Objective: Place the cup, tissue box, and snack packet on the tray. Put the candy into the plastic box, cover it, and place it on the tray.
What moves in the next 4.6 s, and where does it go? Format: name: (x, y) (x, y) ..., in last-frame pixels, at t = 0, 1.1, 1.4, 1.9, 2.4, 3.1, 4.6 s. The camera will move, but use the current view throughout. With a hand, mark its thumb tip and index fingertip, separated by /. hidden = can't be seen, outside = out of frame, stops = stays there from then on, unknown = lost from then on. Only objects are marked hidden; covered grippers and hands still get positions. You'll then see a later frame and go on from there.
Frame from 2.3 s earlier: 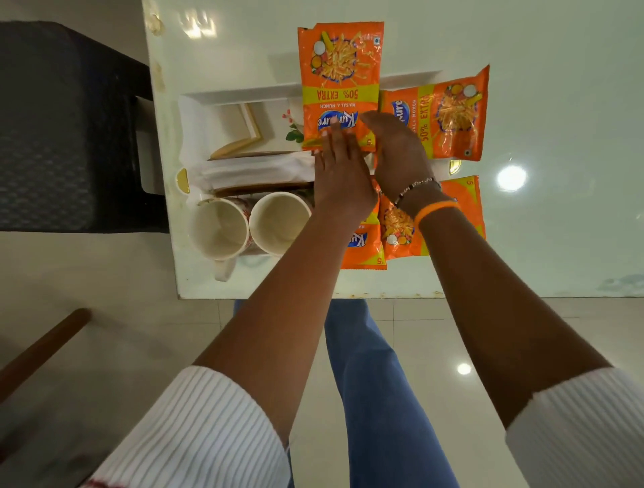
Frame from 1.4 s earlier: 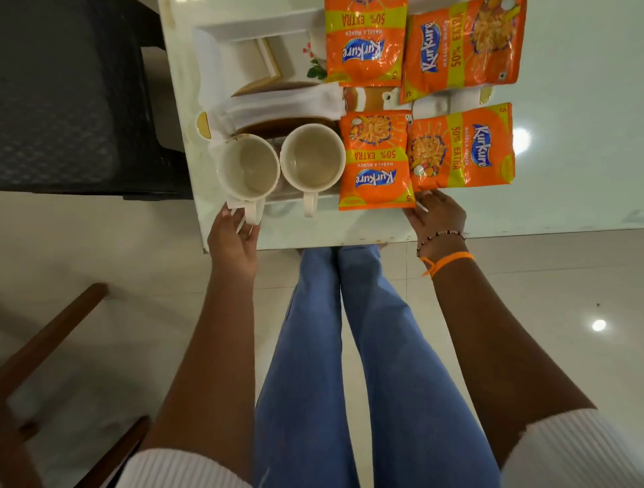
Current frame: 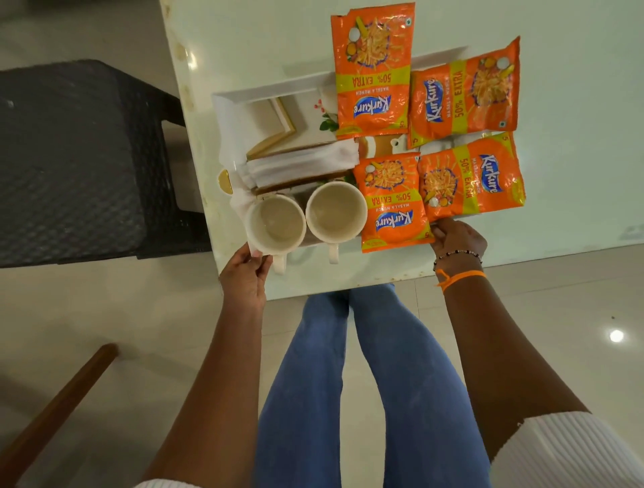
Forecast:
white serving tray: (352, 156) (499, 56) stops
left hand: (260, 249)/(257, 240) (395, 164)/(382, 154) (445, 190)/(437, 182) (627, 168)/(643, 163) outside outside outside
right hand: (431, 221)/(438, 223) (563, 132)/(579, 131) (602, 147)/(601, 141) outside outside outside outside

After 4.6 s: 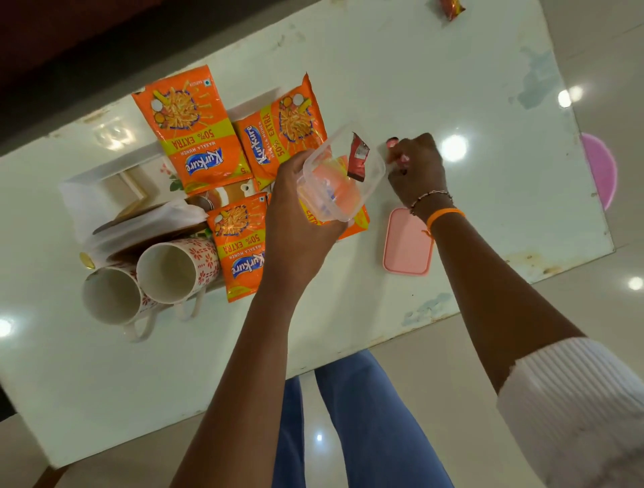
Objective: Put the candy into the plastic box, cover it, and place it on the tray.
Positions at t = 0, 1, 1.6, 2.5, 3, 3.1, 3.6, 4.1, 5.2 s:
clear plastic box: (342, 175) (364, 124) (348, 150) (299, 272) (288, 329) (285, 330) (286, 351) (288, 346) (102, 196)
pink plastic lid: (409, 241) (409, 241) (409, 241) (403, 254) (314, 346) (306, 347) (292, 342) (284, 349) (91, 197)
red wrapped candy: (397, 154) (346, 241) (346, 241) (346, 241) (346, 241) (346, 241) hidden hidden hidden
orange-yellow wrapped candy: (452, 8) (448, 1) (424, 84) (325, 227) (325, 227) (325, 227) hidden hidden hidden
left hand: (358, 212)/(310, 152) (383, 164)/(337, 99) (368, 187)/(318, 123) (316, 305)/(259, 247) (283, 387)/(258, 302) (282, 388)/(252, 303) (264, 389)/(260, 294) (272, 362)/(261, 308) (54, 209)/(61, 199)
right hand: (406, 167)/(393, 156) (429, 62)/(423, 19) (426, 87)/(409, 85) (382, 249)/(429, 212) (328, 403)/(338, 292) (318, 410)/(327, 296) (300, 386)/(298, 291) (315, 303)/(300, 307) (151, 190)/(138, 181)

